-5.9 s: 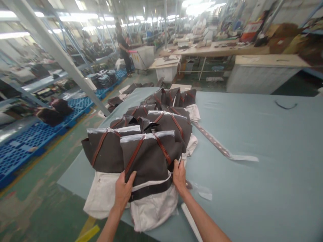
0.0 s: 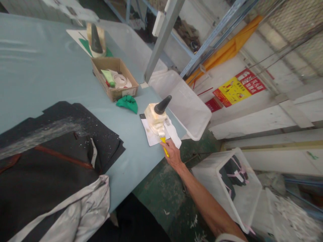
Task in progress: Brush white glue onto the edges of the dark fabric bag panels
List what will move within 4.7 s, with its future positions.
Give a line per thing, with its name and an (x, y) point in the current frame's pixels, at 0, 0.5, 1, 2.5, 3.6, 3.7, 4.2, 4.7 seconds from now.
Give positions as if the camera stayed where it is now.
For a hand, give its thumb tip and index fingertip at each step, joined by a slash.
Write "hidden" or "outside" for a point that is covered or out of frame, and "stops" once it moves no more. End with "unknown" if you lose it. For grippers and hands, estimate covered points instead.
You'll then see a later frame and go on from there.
dark bag with brown straps and white lining: hidden hidden (40, 205) outside (5, 211) (6, 211) (11, 211) (13, 210)
yellow-handled glue brush: (164, 143) (173, 140) (168, 153) outside outside outside outside outside
right hand: (165, 148)/(159, 144) (171, 143)/(170, 139) (164, 157)/(166, 152) outside/(8, 167) outside outside outside outside

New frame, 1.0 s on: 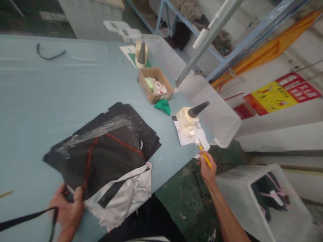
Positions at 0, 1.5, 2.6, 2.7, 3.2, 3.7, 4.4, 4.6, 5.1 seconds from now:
dark bag with brown straps and white lining: (107, 173) (96, 173) (98, 170) (99, 170) (100, 171) (100, 171) (104, 173) (105, 173) (106, 171)
yellow-handled glue brush: (203, 152) (99, 143) (86, 141) (87, 143) (81, 143) (86, 144) (71, 151) (62, 157) (66, 156)
left hand: (79, 184)/(71, 180) (73, 156)/(67, 165) (75, 168)/(77, 164) (73, 169)/(77, 168) (76, 166)/(79, 169) (75, 166)/(77, 170) (79, 168)/(81, 169) stops
right hand: (200, 155)/(199, 151) (97, 139)/(102, 142) (81, 136)/(90, 141) (82, 136)/(91, 142) (76, 141)/(83, 144) (83, 141)/(87, 143) (68, 151)/(68, 151) (58, 156)/(58, 158) (64, 155)/(65, 157)

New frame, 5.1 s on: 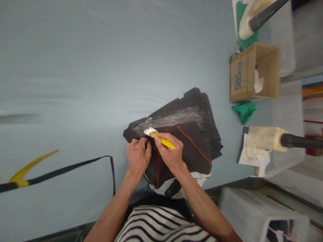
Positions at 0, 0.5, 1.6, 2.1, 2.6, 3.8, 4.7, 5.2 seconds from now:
yellow-handled glue brush: (159, 138) (164, 138) (161, 140) (189, 135) (207, 133) (214, 131) (173, 137) (159, 139)
right hand: (160, 137)/(157, 138) (163, 136)/(161, 138) (162, 139)/(159, 141) (189, 134)/(185, 135) (208, 132)/(204, 132) (216, 128)/(211, 128) (174, 135)/(170, 135) (157, 138)/(154, 139)

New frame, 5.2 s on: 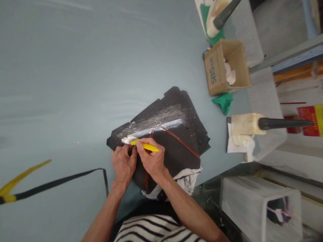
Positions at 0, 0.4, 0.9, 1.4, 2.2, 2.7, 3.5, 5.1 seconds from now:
dark bag with brown straps and white lining: (164, 157) (164, 161) (163, 163) (181, 180) (184, 184) (191, 196) (207, 226) (238, 210)
yellow-handled glue brush: (140, 144) (152, 146) (204, 164) (243, 163) (265, 170) (267, 160) (269, 199) outside
left hand: (134, 147)/(133, 150) (134, 146)/(133, 148) (135, 148)/(132, 147) (151, 179)/(140, 178) (148, 218)/(141, 216) unknown
right hand: (138, 143)/(136, 144) (152, 146)/(150, 146) (206, 163)/(201, 161) (251, 164)/(238, 157) (274, 174)/(256, 165) (281, 163)/(258, 154) (275, 204)/(259, 186) (249, 231)/(259, 224)

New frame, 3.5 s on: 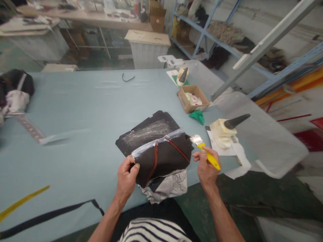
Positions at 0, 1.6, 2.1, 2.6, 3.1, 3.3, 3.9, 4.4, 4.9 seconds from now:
dark bag with brown straps and white lining: (163, 163) (189, 162) (230, 182) (182, 170) (159, 179) (156, 170) (159, 163) (158, 164) (156, 162)
yellow-handled glue brush: (205, 151) (218, 185) outside (258, 152) (200, 174) (203, 162) (194, 146) (199, 140) (161, 144)
left hand: (138, 164)/(135, 167) (177, 164)/(182, 151) (149, 182)/(156, 174) (124, 135)/(143, 136) (136, 175)/(134, 174) (131, 163)/(130, 164) (134, 151)/(133, 155) stops
right hand: (203, 149)/(202, 148) (194, 172)/(208, 174) (274, 181)/(306, 180) (221, 153)/(219, 146) (188, 167)/(197, 169) (189, 159)/(196, 160) (181, 147)/(186, 147) (187, 142)/(191, 145) (169, 140)/(163, 144)

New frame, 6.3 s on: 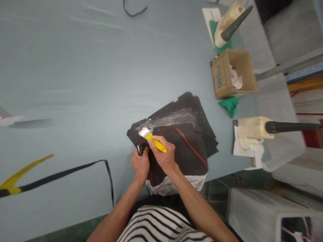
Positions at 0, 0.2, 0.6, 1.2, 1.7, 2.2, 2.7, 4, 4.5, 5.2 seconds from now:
dark bag with brown straps and white lining: (175, 158) (175, 158) (176, 158) (174, 157) (172, 157) (170, 159) (168, 158) (166, 158) stops
yellow-handled glue brush: (152, 140) (156, 136) (155, 137) (152, 138) (162, 136) (180, 132) (190, 132) (199, 128) (203, 128) (193, 132)
right hand: (152, 139)/(152, 138) (153, 137)/(154, 137) (152, 136)/(153, 137) (150, 136)/(151, 138) (164, 132)/(163, 135) (178, 130)/(176, 133) (186, 129)/(184, 133) (200, 126)/(196, 129) (201, 126)/(197, 128) (197, 128)/(194, 131)

